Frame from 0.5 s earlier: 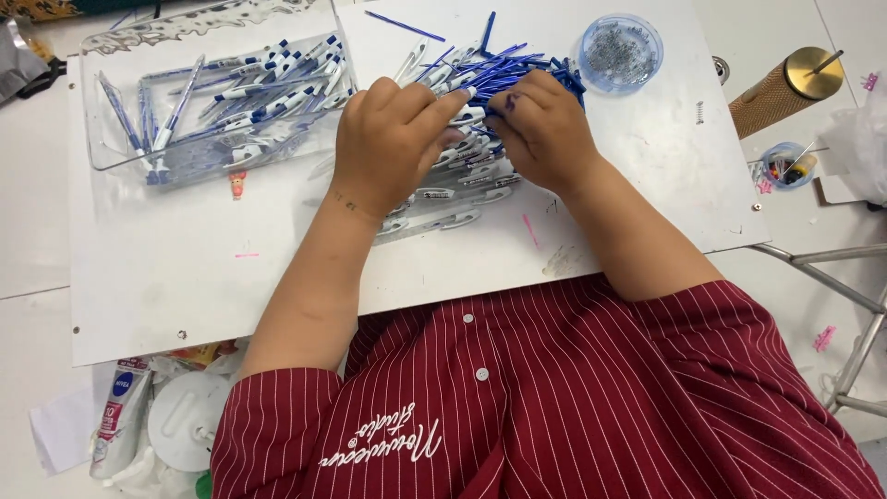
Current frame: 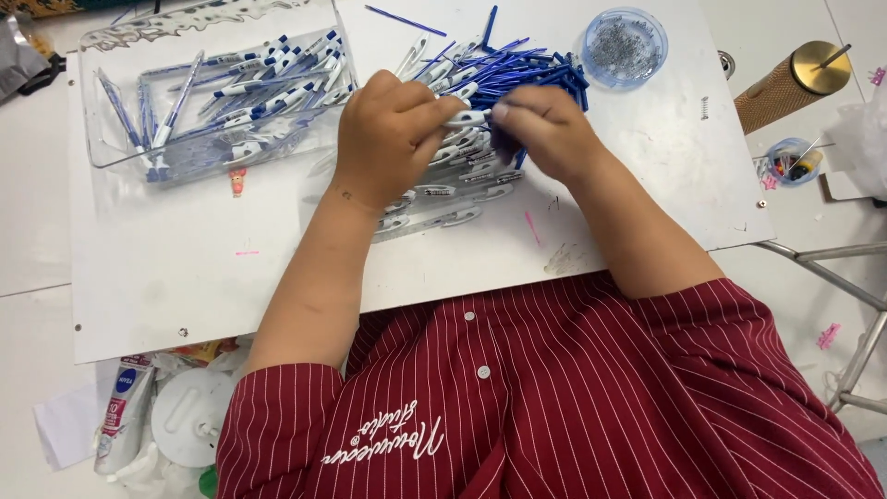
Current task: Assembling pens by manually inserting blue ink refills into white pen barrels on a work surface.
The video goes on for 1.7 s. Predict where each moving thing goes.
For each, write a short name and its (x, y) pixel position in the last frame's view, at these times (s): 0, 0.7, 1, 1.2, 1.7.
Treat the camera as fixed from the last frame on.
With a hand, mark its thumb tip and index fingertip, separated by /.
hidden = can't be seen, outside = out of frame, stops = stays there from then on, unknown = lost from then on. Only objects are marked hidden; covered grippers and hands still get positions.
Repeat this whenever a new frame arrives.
white and clear pen barrel: (457, 119) (381, 69) (400, 122) (410, 129) (438, 140)
blue ink refill: hidden (532, 44) (521, 69) (525, 69) hidden
left hand: (440, 110)/(458, 109) (378, 73)/(389, 49) (426, 104)/(423, 80) (430, 100)/(428, 104) (453, 110)/(449, 116)
right hand: (493, 114)/(493, 138) (606, 48)/(585, 50) (570, 67)/(551, 71) (576, 64)/(558, 68) (549, 87)/(535, 70)

